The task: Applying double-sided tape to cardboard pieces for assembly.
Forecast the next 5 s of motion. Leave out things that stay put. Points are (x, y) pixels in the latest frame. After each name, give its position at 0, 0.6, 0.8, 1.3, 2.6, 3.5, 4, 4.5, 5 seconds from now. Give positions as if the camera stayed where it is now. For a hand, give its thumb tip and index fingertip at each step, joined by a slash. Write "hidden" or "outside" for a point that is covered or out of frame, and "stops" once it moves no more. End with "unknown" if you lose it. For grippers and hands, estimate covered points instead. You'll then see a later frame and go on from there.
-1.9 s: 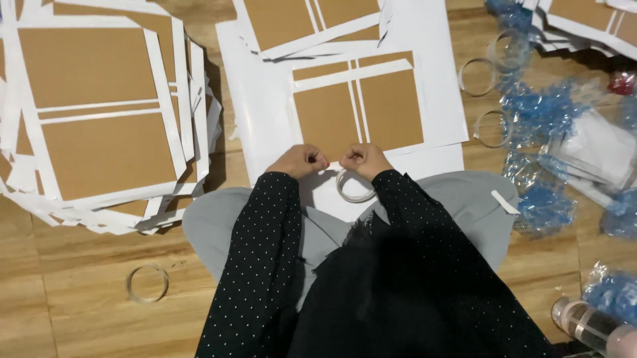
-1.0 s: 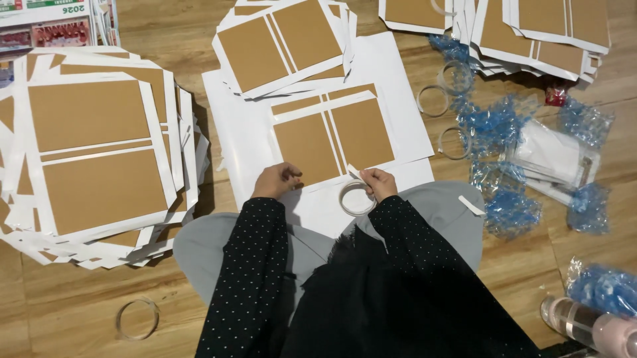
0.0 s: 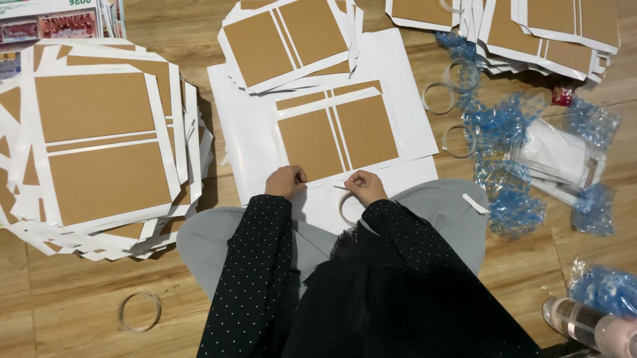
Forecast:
white double-sided tape roll: (356, 208) (360, 205) (362, 200) (332, 200) (355, 187) (327, 202) (328, 202) (326, 203) (329, 198)
left hand: (303, 188)/(303, 183) (307, 188)/(307, 181) (305, 184)/(305, 177) (300, 181)/(303, 176) (303, 180)/(304, 177) (299, 183)/(303, 175) (299, 184)/(303, 176) (303, 186)/(302, 177) (297, 179)/(300, 167)
right hand: (347, 184)/(348, 183) (355, 172)/(365, 164) (352, 167)/(356, 164) (314, 184)/(316, 181) (336, 175)/(337, 170) (310, 183)/(312, 180) stops

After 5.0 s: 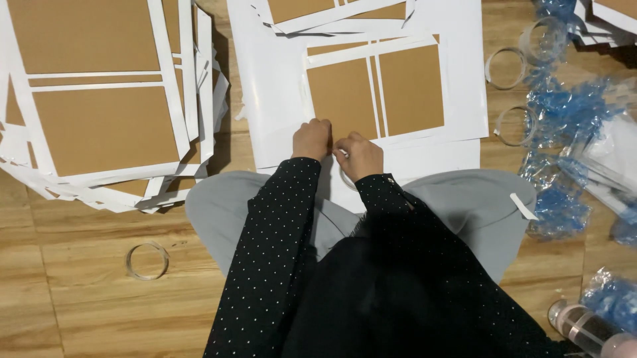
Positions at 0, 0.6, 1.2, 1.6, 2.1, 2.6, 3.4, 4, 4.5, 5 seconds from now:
white double-sided tape roll: (353, 174) (461, 150) (468, 147) (463, 149) (460, 150) (469, 147) (471, 149) (460, 152) (450, 156) (451, 158)
white-edged two-panel cardboard piece: (376, 96) (376, 96) (376, 96) (376, 96) (376, 96) (376, 96) (369, 93) (363, 93) (354, 91) (354, 90)
left hand: (320, 145)/(324, 132) (325, 152)/(323, 131) (327, 154)/(322, 133) (326, 154)/(322, 133) (326, 154)/(322, 133) (372, 151)/(375, 137) (342, 169)/(318, 151) (363, 176)/(350, 146) (400, 170)/(400, 137) (403, 169)/(407, 139)
right hand: (337, 154)/(336, 151) (440, 136)/(444, 131) (448, 133)/(451, 129) (447, 131)/(449, 130) (447, 129)/(448, 129) (446, 125)/(444, 127) (444, 125)/(442, 128) (435, 129)/(433, 130) (417, 134)/(417, 133) (415, 135)/(418, 134)

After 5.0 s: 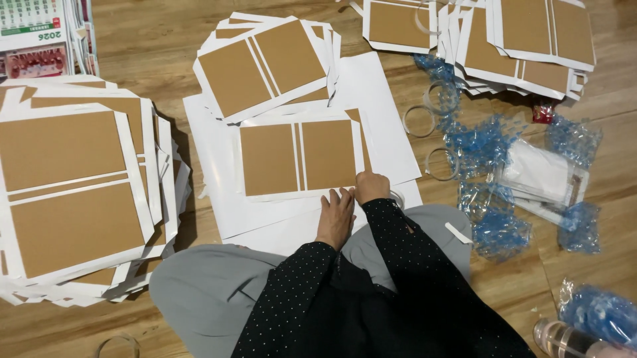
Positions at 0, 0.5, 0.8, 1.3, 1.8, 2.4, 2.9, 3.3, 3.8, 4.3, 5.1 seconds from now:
white double-sided tape roll: (393, 200) (389, 191) (391, 189) (408, 190) (368, 220) (362, 233) (365, 220) (365, 223) (363, 226) (360, 222) (351, 227)
white-edged two-panel cardboard piece: (300, 157) (300, 157) (300, 157) (300, 157) (300, 157) (301, 159) (310, 158) (309, 161) (290, 128) (281, 139) (280, 141)
left hand: (354, 217)/(351, 191) (353, 216)/(349, 195) (353, 216)/(348, 197) (352, 219)/(349, 193) (328, 204)/(324, 189) (264, 181)/(242, 162) (265, 181)/(249, 167) (260, 180)/(237, 165) (229, 119)/(222, 86) (294, 199)/(300, 191) (292, 220)/(296, 210)
right hand: (359, 186)/(362, 184) (353, 185)/(353, 187) (354, 185)/(352, 187) (376, 167)/(372, 165) (348, 173)/(363, 174) (332, 196)/(352, 175) (347, 186)/(361, 172) (349, 186)/(361, 173) (347, 189)/(346, 196) (343, 186)/(346, 194) (351, 209)/(350, 205)

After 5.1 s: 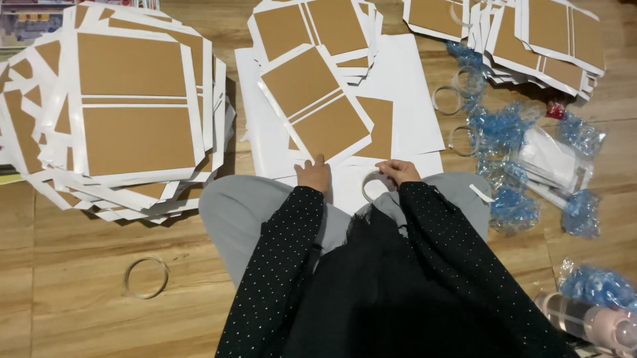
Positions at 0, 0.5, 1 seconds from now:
white double-sided tape roll: (378, 187) (375, 183) (352, 180)
left hand: (321, 178)/(325, 171) (318, 171)/(322, 163) (322, 168)/(315, 150)
right hand: (380, 169)/(379, 167) (370, 167)/(372, 167) (332, 167)/(335, 165)

